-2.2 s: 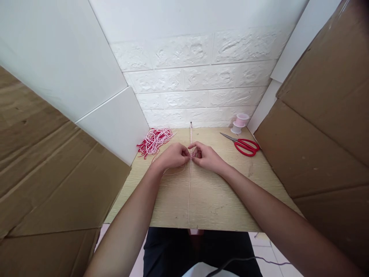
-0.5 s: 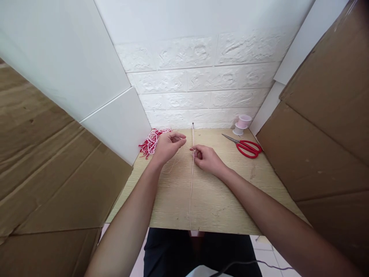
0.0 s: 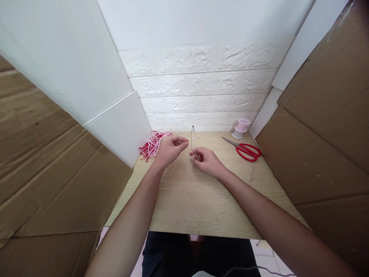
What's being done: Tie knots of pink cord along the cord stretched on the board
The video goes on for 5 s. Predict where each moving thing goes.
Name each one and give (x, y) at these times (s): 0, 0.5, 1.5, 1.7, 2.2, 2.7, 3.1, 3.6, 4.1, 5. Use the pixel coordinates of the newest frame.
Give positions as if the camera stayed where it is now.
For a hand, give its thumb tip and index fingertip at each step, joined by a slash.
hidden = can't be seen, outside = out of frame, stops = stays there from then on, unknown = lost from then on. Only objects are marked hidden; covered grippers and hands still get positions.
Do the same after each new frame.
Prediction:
left hand: (190, 143)/(188, 143) (192, 142)/(189, 141) (193, 143)/(191, 138) (194, 145)/(192, 143) (187, 140)/(186, 152) (186, 143)/(189, 146) (184, 145)/(188, 141) (196, 153)/(198, 151) (184, 142)/(184, 150) (180, 160)/(174, 163)
right hand: (194, 160)/(190, 157) (193, 161)/(190, 159) (192, 160)/(193, 161) (192, 159)/(191, 157) (193, 155)/(193, 156) (192, 155)/(192, 156) (192, 155)/(193, 155) (192, 155)/(193, 155) (196, 157)/(195, 159) (202, 161)/(203, 163)

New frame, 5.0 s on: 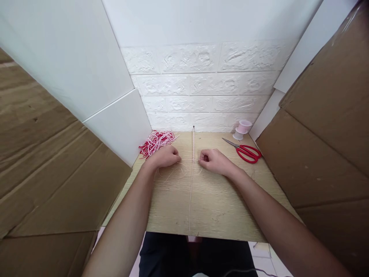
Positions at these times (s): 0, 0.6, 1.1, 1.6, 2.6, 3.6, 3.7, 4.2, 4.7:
left hand: (180, 160)/(174, 163) (178, 160)/(173, 161) (180, 161)/(173, 162) (187, 158)/(191, 142) (195, 160)/(191, 163) (189, 159)/(182, 164) (190, 157)/(184, 162) (197, 164)/(191, 172) (183, 158)/(191, 155)
right hand: (202, 161)/(203, 164) (201, 163)/(205, 166) (202, 162)/(204, 165) (199, 159)/(197, 155) (201, 154)/(198, 149) (218, 140)/(217, 140) (217, 140)/(215, 139) (190, 157)/(194, 167) (185, 162)/(197, 168)

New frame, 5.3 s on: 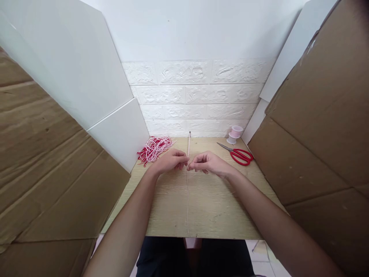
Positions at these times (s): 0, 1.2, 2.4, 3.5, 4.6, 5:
thin pale pink cord: (188, 165) (190, 167) (189, 173) (189, 167) stops
left hand: (191, 159)/(185, 167) (188, 175)/(183, 173) (187, 174)/(184, 172) (189, 168)/(184, 170) (194, 174)/(189, 174) (188, 170)/(187, 170)
right hand: (190, 167)/(192, 171) (200, 162)/(201, 162) (195, 173)/(194, 171) (191, 173)/(188, 166) (193, 169)/(191, 164) (193, 168)/(193, 162)

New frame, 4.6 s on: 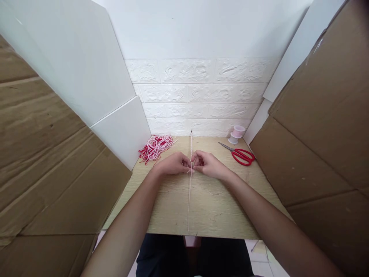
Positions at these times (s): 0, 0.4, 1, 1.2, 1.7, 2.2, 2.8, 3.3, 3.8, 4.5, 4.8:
left hand: (195, 172)/(190, 173) (190, 169)/(188, 169) (183, 155)/(175, 158) (181, 147)/(169, 153) (178, 154)/(168, 156) (176, 167)/(174, 165) (178, 171)/(176, 170) (181, 170)/(180, 170) (179, 167)/(180, 165) (178, 164)/(178, 164) (180, 166)/(181, 163)
right hand: (194, 168)/(192, 163) (194, 167)/(194, 161) (197, 167)/(196, 162) (197, 167)/(196, 161) (198, 169)/(196, 163) (202, 168)/(196, 163) (201, 169)/(201, 170) (199, 168)/(199, 169) (199, 165)/(198, 163) (200, 162)/(201, 162) (201, 162)/(200, 160)

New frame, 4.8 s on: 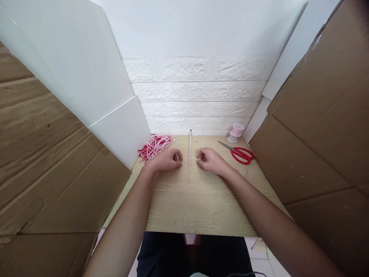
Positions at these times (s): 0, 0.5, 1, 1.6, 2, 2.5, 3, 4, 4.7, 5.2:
left hand: (179, 165)/(180, 162) (181, 168)/(182, 166) (185, 167)/(184, 166) (187, 164)/(185, 164) (187, 164)/(185, 164) (188, 162)/(186, 162) (188, 162)/(187, 163) (184, 164)/(183, 164) stops
right hand: (200, 161)/(199, 159) (193, 164)/(193, 164) (193, 165)/(193, 165) (194, 163)/(194, 164) (194, 163)/(195, 164) (195, 161)/(195, 162) (196, 159)/(197, 162) (202, 161)/(202, 163) (198, 163)/(197, 164) (196, 163)/(194, 164)

